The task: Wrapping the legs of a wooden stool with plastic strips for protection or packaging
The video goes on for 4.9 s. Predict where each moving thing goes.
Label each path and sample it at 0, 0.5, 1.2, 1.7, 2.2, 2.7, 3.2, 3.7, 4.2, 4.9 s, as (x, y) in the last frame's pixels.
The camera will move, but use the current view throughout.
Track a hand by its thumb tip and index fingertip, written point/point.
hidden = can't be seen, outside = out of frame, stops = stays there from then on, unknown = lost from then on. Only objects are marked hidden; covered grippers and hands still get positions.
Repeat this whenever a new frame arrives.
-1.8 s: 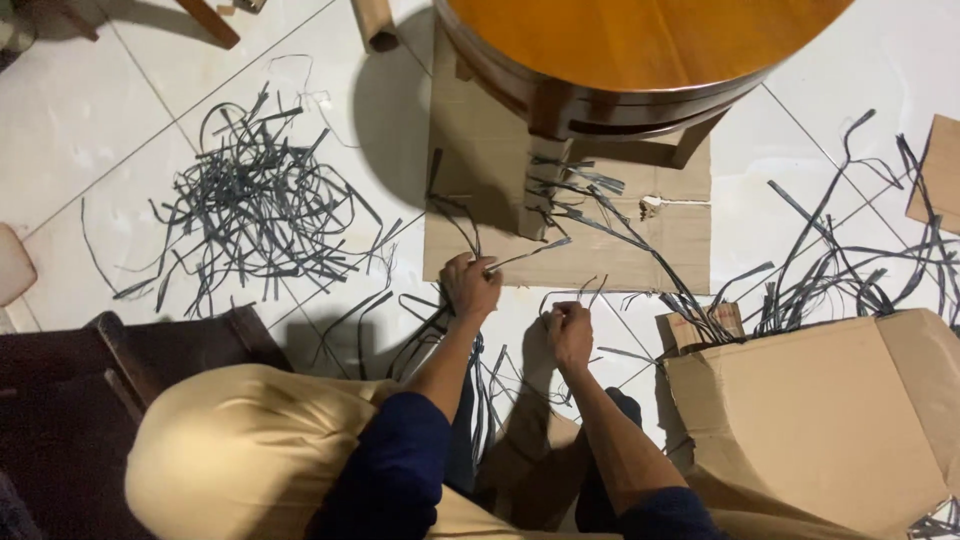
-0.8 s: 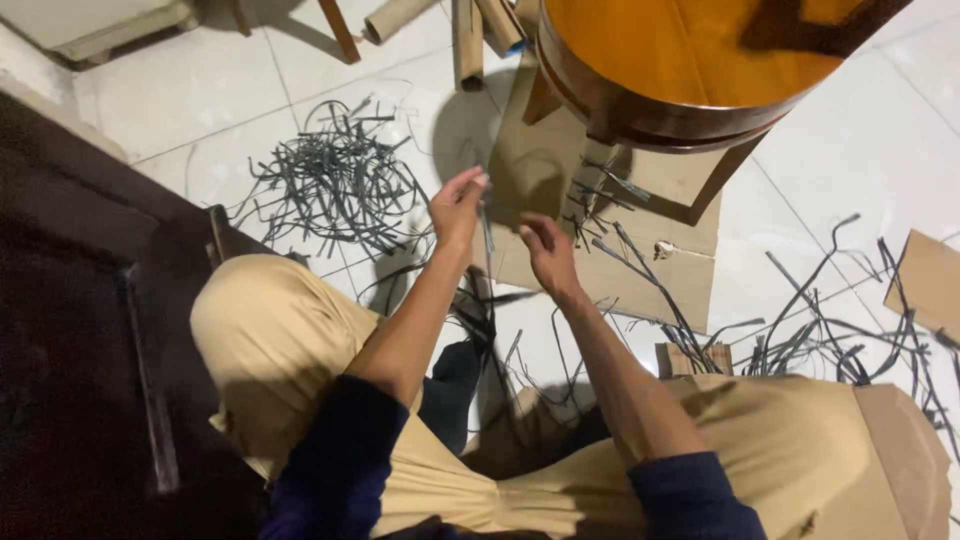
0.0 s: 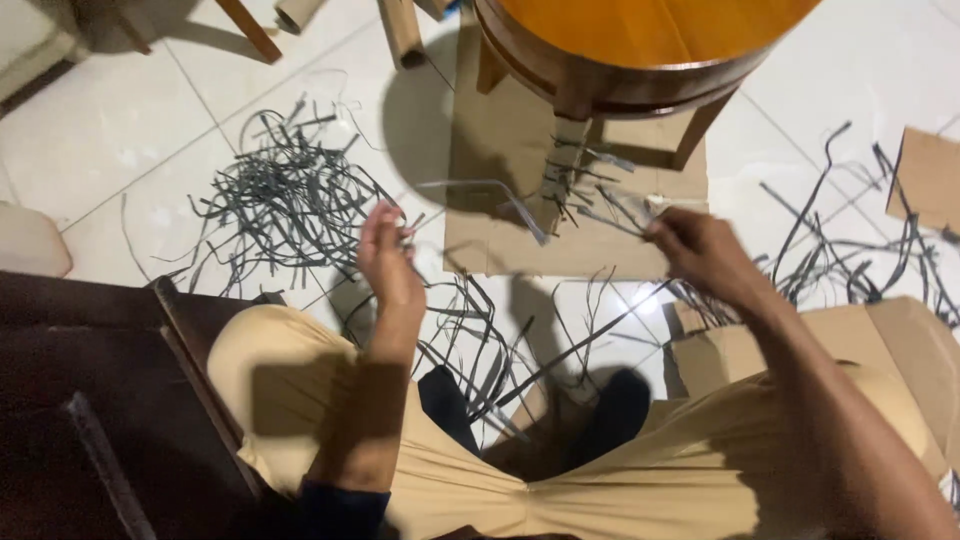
black plastic strip: (630, 225) (586, 282) (536, 276) (525, 262) (518, 263) (523, 255) (508, 268) (504, 273) (520, 270) (523, 257)
left hand: (389, 218)/(382, 204) (547, 283)/(555, 279) (509, 258)/(495, 239) (522, 249)/(512, 247) (499, 259)/(488, 250) (500, 262)/(504, 268) (489, 267)/(494, 271) (491, 282)/(496, 285) (523, 288)/(526, 291) (524, 261)/(520, 246)
right hand: (649, 235)/(651, 246) (618, 277)/(619, 281) (533, 287)/(529, 291) (537, 276)/(532, 264) (541, 268)/(536, 263) (540, 275)/(537, 262) (525, 277)/(523, 271) (519, 278)/(515, 273) (523, 274)/(521, 262) (527, 280)/(522, 270)

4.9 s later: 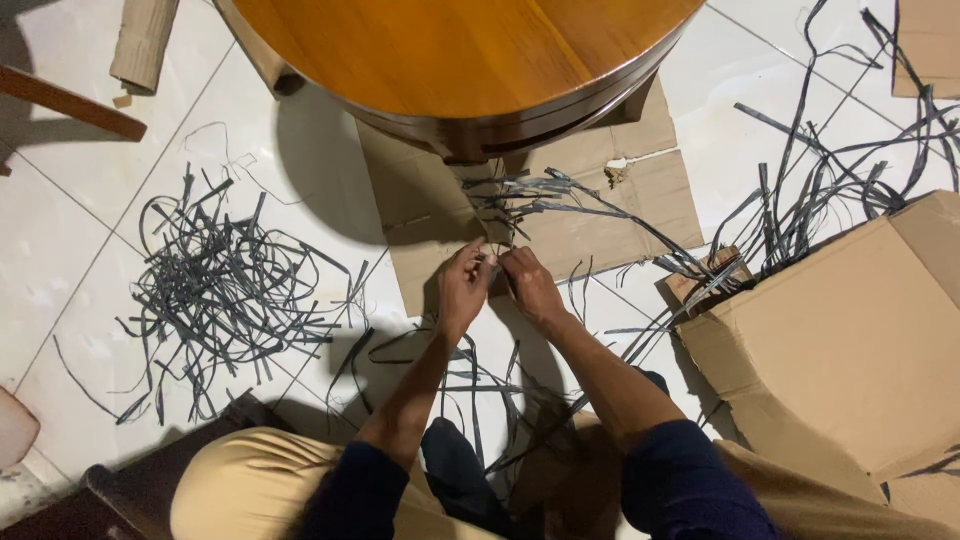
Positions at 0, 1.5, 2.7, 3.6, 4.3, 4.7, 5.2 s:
black plastic strip: (494, 253) (504, 249) (507, 231) (508, 244) (507, 246) (505, 251) (503, 257)
left hand: (495, 262)/(485, 244) (499, 249)/(493, 255) (483, 259)/(483, 267) stops
right hand: (506, 275)/(498, 266) (510, 264)/(503, 258) (531, 228)/(527, 234) (513, 264)/(515, 243) (507, 265)/(501, 268) (499, 274)/(493, 276) (504, 272)/(504, 276)

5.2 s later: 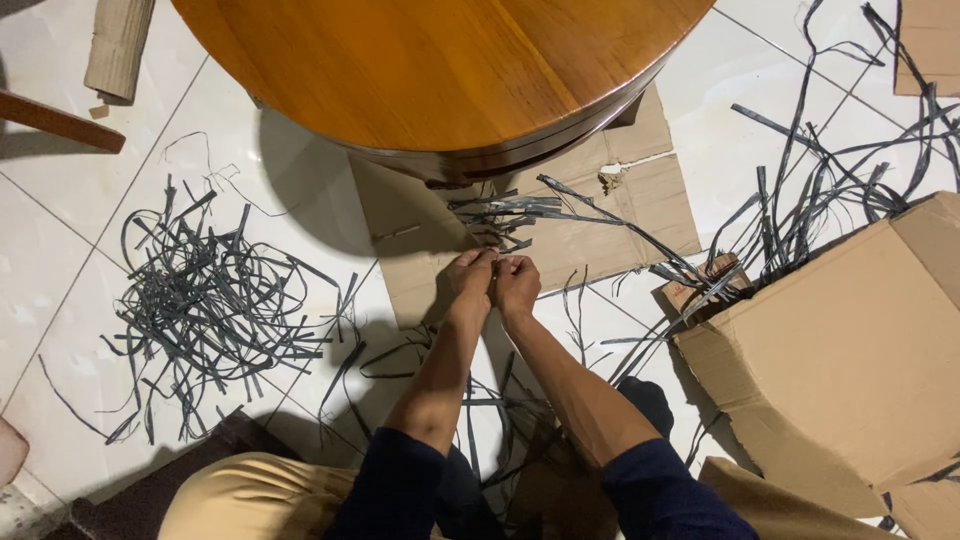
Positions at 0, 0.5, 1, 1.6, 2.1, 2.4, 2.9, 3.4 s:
round wooden stool: (447, 79) (447, 79) (447, 79) (447, 79) outside outside outside outside
black plastic strip: (498, 255) (501, 247) (501, 251) (546, 253) stops
flat cardboard sheet: (522, 202) (522, 202) (522, 202) (522, 202) (522, 202) (522, 202) (592, 196) (621, 189)
left hand: (497, 247)/(484, 248) (491, 251)/(484, 253) (496, 256)/(492, 254) (437, 234)/(434, 228) outside outside outside outside/(335, 45)
right hand: (504, 261)/(504, 265) (506, 250)/(500, 256) (504, 247)/(501, 258) (574, 201)/(577, 204) outside (581, 75)/(617, 1) (619, 8)/outside outside

